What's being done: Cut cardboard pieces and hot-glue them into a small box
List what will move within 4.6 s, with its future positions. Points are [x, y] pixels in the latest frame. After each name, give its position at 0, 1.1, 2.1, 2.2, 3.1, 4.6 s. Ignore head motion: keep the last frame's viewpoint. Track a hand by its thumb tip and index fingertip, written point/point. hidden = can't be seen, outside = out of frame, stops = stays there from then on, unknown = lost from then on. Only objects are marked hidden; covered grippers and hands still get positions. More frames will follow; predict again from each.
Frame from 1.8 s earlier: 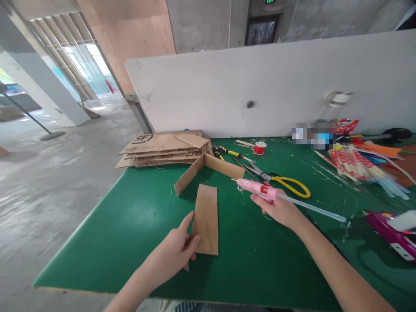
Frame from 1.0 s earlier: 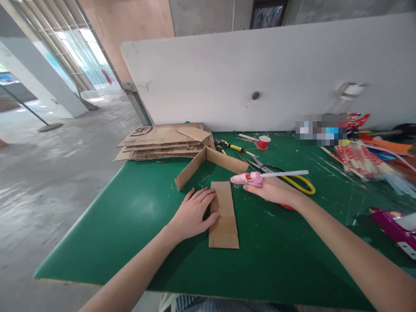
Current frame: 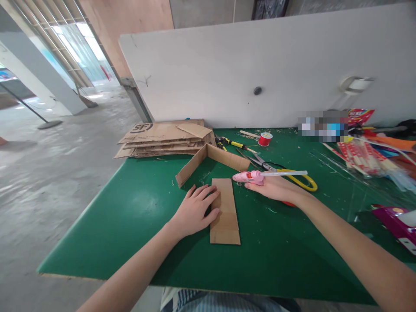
pink hot glue gun: [251, 178] [255, 185] [256, 187] [255, 185] [248, 174] [249, 171]
flat rectangular cardboard piece: [224, 211] [224, 211] [219, 207] [218, 203] [215, 194] [214, 197]
left hand: [218, 209]/[221, 193] [217, 210]/[221, 194] [213, 204]/[218, 189] [212, 200]/[216, 186] [208, 191]/[214, 181] [208, 191]/[214, 184]
right hand: [247, 184]/[235, 180] [251, 192]/[239, 188] [250, 197]/[237, 186] [248, 193]/[236, 183] [243, 180]/[236, 175] [245, 175]/[237, 170]

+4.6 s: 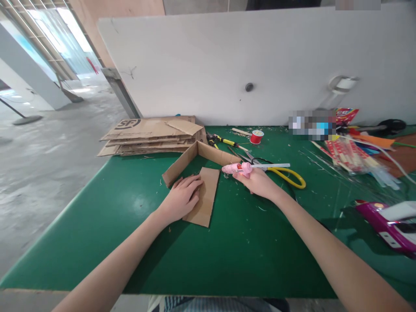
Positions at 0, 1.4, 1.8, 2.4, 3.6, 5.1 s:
pink hot glue gun: [239, 169] [238, 180] [238, 178] [238, 182] [238, 188] [238, 192]
right hand: [234, 174]/[226, 168] [233, 188]/[222, 181] [234, 184]/[228, 181] [233, 190]/[224, 184] [233, 197]/[220, 189] [234, 202]/[224, 195]

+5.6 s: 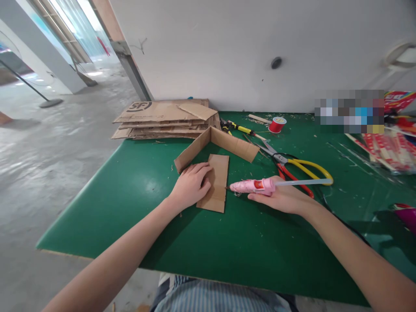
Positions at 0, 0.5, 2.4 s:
pink hot glue gun: [255, 186] [256, 186] [253, 176]
flat rectangular cardboard piece: [214, 183] [214, 183] [214, 174]
right hand: [249, 196]/[238, 188] [249, 194]/[240, 187] [249, 185]/[240, 180]

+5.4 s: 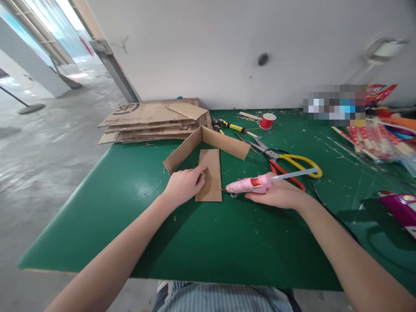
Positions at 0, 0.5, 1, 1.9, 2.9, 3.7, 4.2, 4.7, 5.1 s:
pink hot glue gun: hidden [251, 191] [252, 176] [251, 168] [251, 174] [248, 188] [245, 201] [243, 210] [242, 212]
flat rectangular cardboard piece: [209, 175] [209, 175] [208, 176] [207, 190] stops
left hand: [201, 175]/[203, 171] [202, 175]/[203, 170] [202, 176]/[204, 172] [201, 186]/[204, 187] stops

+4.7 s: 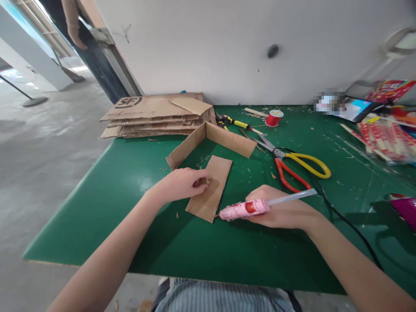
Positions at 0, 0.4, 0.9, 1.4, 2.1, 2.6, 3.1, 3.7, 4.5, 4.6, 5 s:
pink hot glue gun: [247, 209] [246, 211] [246, 208] [251, 197] [254, 187] [256, 189] [253, 192] [258, 178] [255, 180] [255, 181] [255, 175]
left hand: [206, 184]/[208, 184] [205, 184]/[209, 183] [205, 184]/[208, 183] [206, 184]/[208, 183] [206, 185]/[208, 172] stops
right hand: [241, 214]/[260, 220] [241, 216]/[262, 220] [240, 217]/[259, 219] [245, 209]/[238, 207] [248, 197]/[234, 185] [249, 201]/[236, 190] [249, 204]/[231, 194] [250, 186]/[240, 176] [249, 188]/[239, 180] [249, 190]/[239, 183] [249, 184]/[241, 175]

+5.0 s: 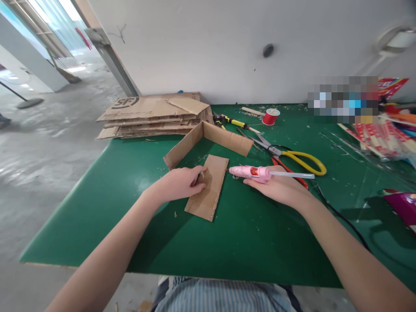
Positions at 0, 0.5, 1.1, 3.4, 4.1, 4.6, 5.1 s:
pink hot glue gun: [252, 173] [252, 177] [252, 164] hidden [244, 208] [246, 199] [249, 187]
right hand: [247, 182]/[238, 174] [246, 184]/[237, 176] [245, 172]/[238, 162] unknown

